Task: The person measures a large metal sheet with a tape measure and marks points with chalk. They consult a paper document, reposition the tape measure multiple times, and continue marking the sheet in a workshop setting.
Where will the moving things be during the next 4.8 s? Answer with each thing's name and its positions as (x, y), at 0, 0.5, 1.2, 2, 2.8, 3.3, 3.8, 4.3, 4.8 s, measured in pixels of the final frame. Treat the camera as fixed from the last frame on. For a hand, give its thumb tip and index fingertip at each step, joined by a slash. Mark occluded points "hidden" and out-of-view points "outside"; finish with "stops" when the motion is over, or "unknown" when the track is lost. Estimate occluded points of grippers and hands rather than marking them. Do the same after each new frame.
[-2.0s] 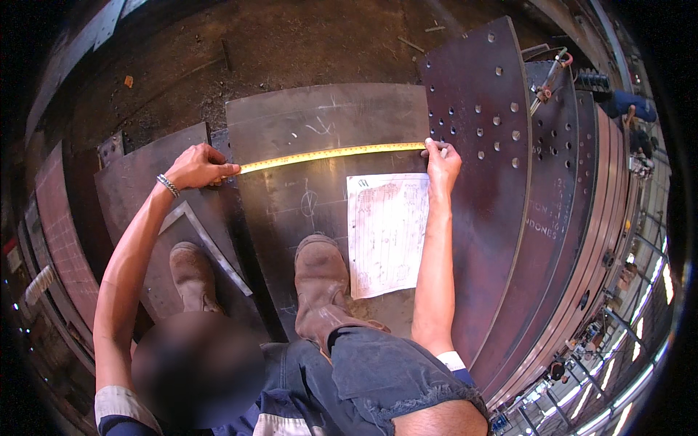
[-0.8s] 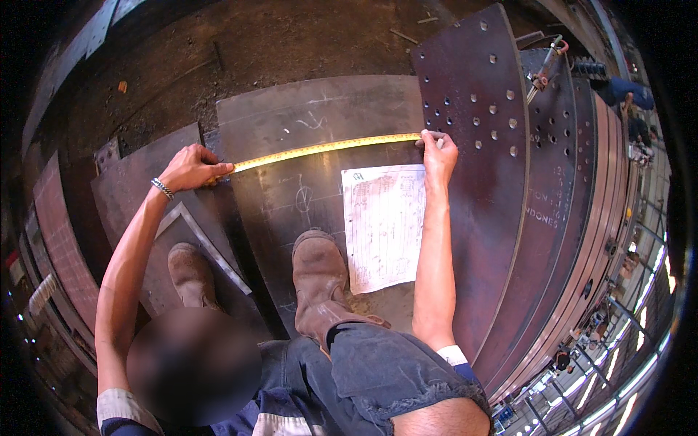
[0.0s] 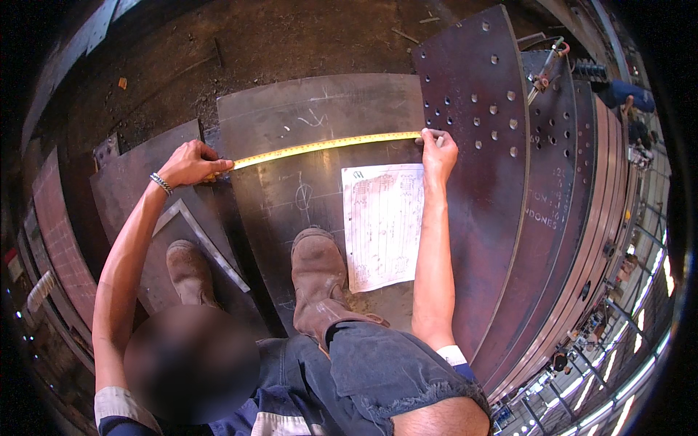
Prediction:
white chalk stick: (441, 141) (439, 141) (439, 141) (446, 147) (438, 140) (442, 141) (446, 156) stops
right hand: (424, 130)/(425, 133) (425, 129)/(425, 133) (425, 130)/(425, 132) (434, 135)/(433, 137) (423, 132)/(424, 139) (449, 142)/(440, 139) (461, 146)/(452, 145) (461, 148)/(451, 146) (458, 150)/(448, 149)

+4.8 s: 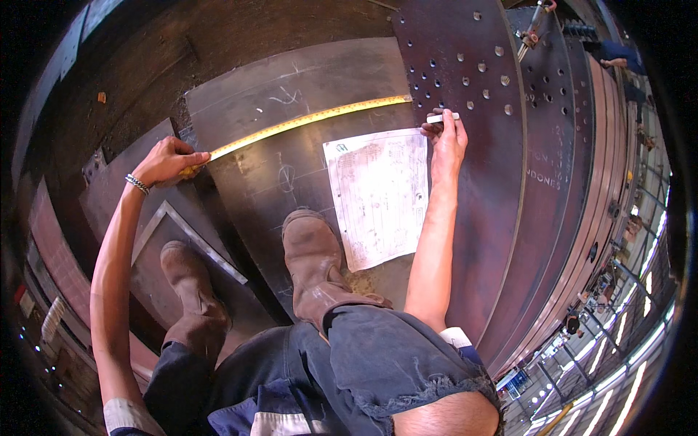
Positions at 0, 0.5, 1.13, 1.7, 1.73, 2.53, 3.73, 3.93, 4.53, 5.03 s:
white chalk stick: (438, 118) (439, 107) (424, 104) (429, 105) (429, 104) (429, 100) (447, 98) (443, 99) hidden hidden
right hand: (449, 112)/(437, 112) (432, 102)/(420, 102) (407, 94)/(412, 100) (411, 96)/(412, 105) (412, 95)/(413, 105) (414, 90)/(418, 96) (433, 89)/(437, 92) (429, 90)/(431, 94) (441, 97)/(430, 102) (413, 92)/(413, 100)

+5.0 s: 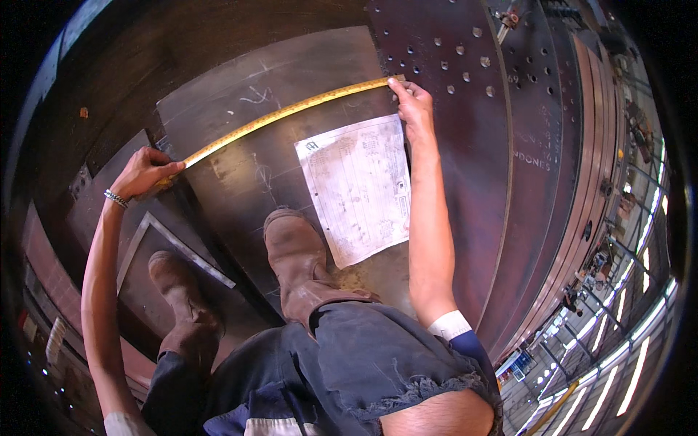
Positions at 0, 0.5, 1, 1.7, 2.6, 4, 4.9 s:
left hand: (181, 165)/(163, 177) (184, 165)/(169, 172) (184, 163)/(170, 173) (188, 165)/(174, 173) (186, 166)/(175, 175) (190, 164)/(175, 173) (194, 161)/(178, 168)

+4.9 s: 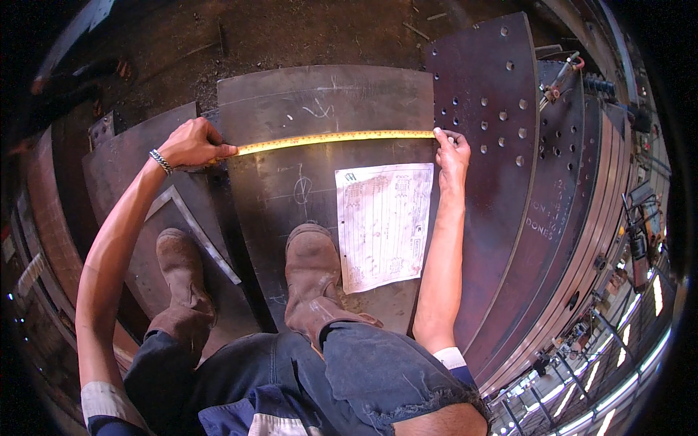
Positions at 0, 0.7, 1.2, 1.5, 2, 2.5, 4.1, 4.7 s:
yellow tape measure: (329, 137) (328, 135) (333, 141) (333, 123) (251, 79) (421, 63) (404, 411) (407, 395)
orange magnetic drill: (641, 231) (641, 231) (641, 231) (641, 231) (641, 231) (641, 231) (641, 231) (615, 299)
left hand: (237, 152)/(216, 153) (230, 149)/(210, 152) (224, 149)/(211, 148) (211, 137)/(199, 133) (92, 156)/(80, 164) (81, 185)/(78, 165) outside outside
right hand: (436, 129)/(441, 132) (437, 127)/(443, 130) (447, 133)/(447, 143) (460, 131)/(452, 145) (450, 40)/(435, 54) (594, 327)/(575, 293) outside outside

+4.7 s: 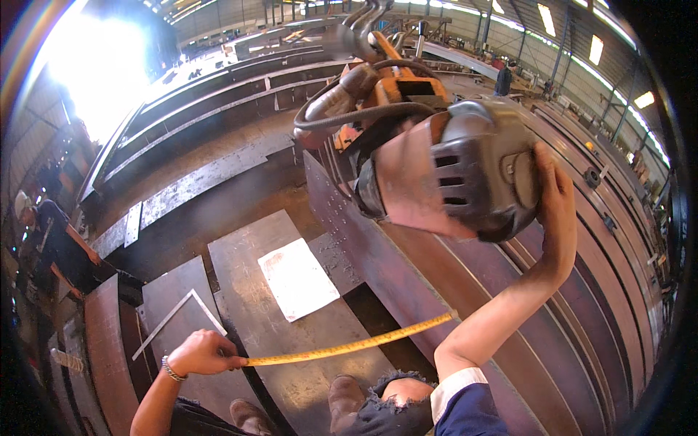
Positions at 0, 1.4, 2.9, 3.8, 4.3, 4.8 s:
yellow tape measure: (344, 349) (298, 359) (315, 320) (87, 411) hidden hidden
orange magnetic drill: (420, 147) (202, 168) (71, 297) (84, 291) (85, 282) (70, 286)
left hand: (246, 365)/(234, 364) (252, 370)/(240, 368) (66, 321)/(59, 317) unknown
right hand: (540, 145)/(523, 153) (186, 121)/(197, 120) (322, 327)/(317, 316) unknown

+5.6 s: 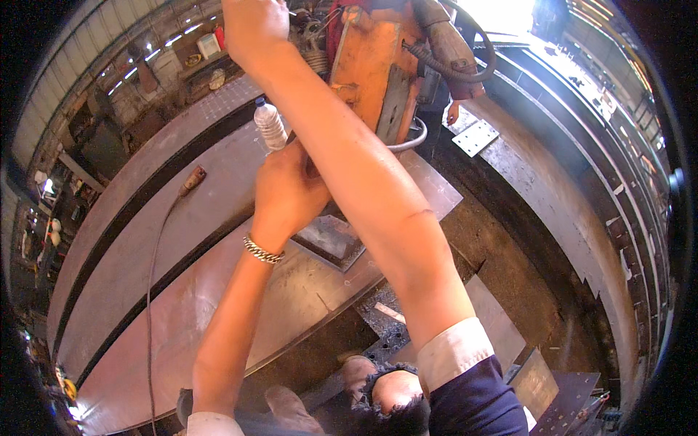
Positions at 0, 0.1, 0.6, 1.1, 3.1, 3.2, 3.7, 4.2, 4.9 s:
orange magnetic drill: (371, 98) (385, 99) (337, 101) (325, 119) (287, 162) (293, 160) (305, 164) (292, 165) (279, 165)
hoist chain with hooks: (213, 119) (213, 119) (213, 119) (213, 119) (213, 119) (213, 119) (213, 119) (213, 119) (236, 122)
left hand: (335, 168)/(322, 149) (348, 160)/(334, 144) (303, 174)/(290, 150) (263, 202)/(254, 182) (268, 273)/(261, 264) (276, 274)/(267, 263) (275, 278)/(267, 263) (244, 295)/(232, 271) (221, 185)/(217, 201)
right hand: (245, 7)/outside (251, 11)/outside (223, 58)/(203, 19) (211, 71)/(194, 42) (308, 55)/(367, 41) (313, 55)/(363, 43) (338, 63)/(379, 51) (329, 65)/(372, 52) (222, 242)/(252, 205)

